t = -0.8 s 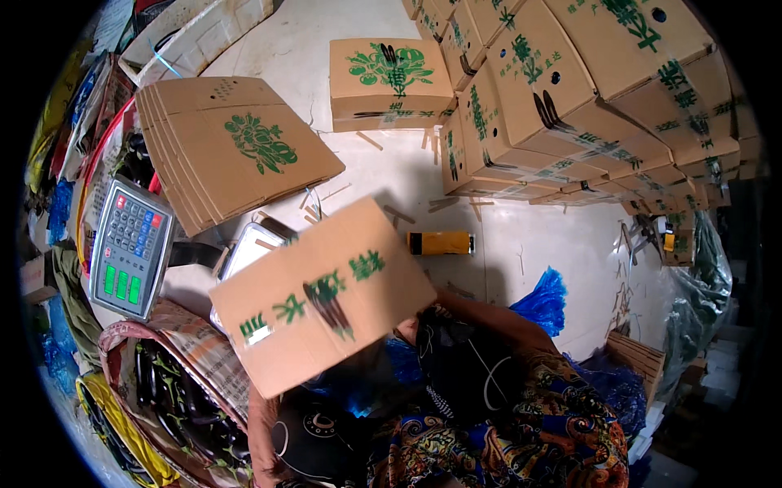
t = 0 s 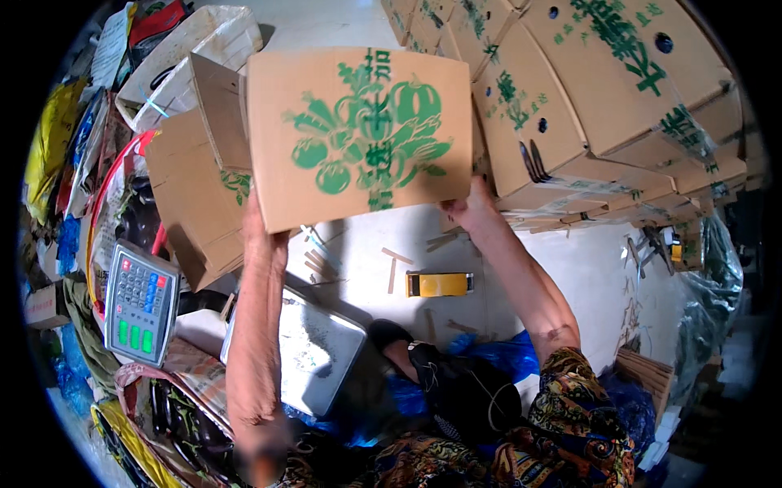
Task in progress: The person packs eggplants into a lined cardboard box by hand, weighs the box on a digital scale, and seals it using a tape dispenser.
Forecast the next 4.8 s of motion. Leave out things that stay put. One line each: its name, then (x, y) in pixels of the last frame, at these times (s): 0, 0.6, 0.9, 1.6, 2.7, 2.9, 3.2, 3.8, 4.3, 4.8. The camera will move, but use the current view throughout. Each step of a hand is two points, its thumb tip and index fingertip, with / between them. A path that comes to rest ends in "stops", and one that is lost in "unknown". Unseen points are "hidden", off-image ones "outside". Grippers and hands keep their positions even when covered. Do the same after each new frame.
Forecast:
sealed cardboard box with green print: (360, 134) (361, 101) (385, 76) (388, 72) (387, 64) stops
pink-rimmed woven sack of eggplants: (183, 421) (183, 421) (183, 421) (183, 421) (183, 421) (183, 421) (183, 421) (204, 448) (213, 440) outside
left hand: (260, 180)/(278, 171) (266, 139)/(286, 135) (304, 103)/(320, 105) (317, 82)/(315, 83) (347, 158)/(345, 156) (333, 240)/(335, 233) (235, 435)/(229, 426) outside outside outside
right hand: (462, 163)/(441, 166) (440, 119)/(444, 119) (437, 107)/(469, 97) (423, 116)/(461, 101) (425, 156)/(427, 156) (418, 200)/(416, 204) (363, 248)/(362, 243) (219, 407)/(220, 360) (259, 358)/(267, 343) (251, 416)/(247, 413)

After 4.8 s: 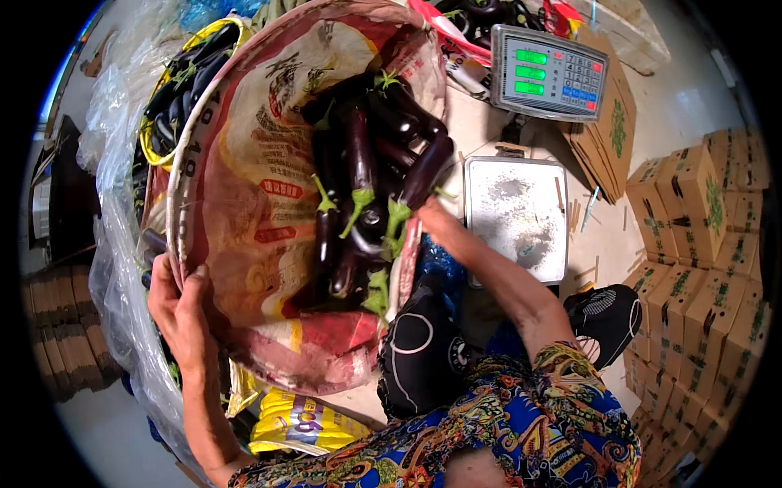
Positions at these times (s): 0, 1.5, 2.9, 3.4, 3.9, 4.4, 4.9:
pink-rimmed woven sack of eggplants: (312, 195) (358, 174) (511, 154) stops
stack of flattened cardboard boxes: (607, 128) (607, 128) (665, 161) (670, 164) (682, 169) (684, 173) (672, 169)
left hand: (196, 268)/(193, 269) (414, 209)/(413, 185) (668, 180)/(672, 163) (677, 173)/(668, 160) (676, 197)/(672, 182) (675, 200)/(668, 184) (653, 176)/(656, 163)
right hand: (406, 210)/(402, 204) (538, 229)/(539, 222) (677, 162)/(665, 173) (687, 166)/(672, 172) (684, 181)/(678, 182) (689, 179)/(682, 181) (679, 177)/(679, 184)

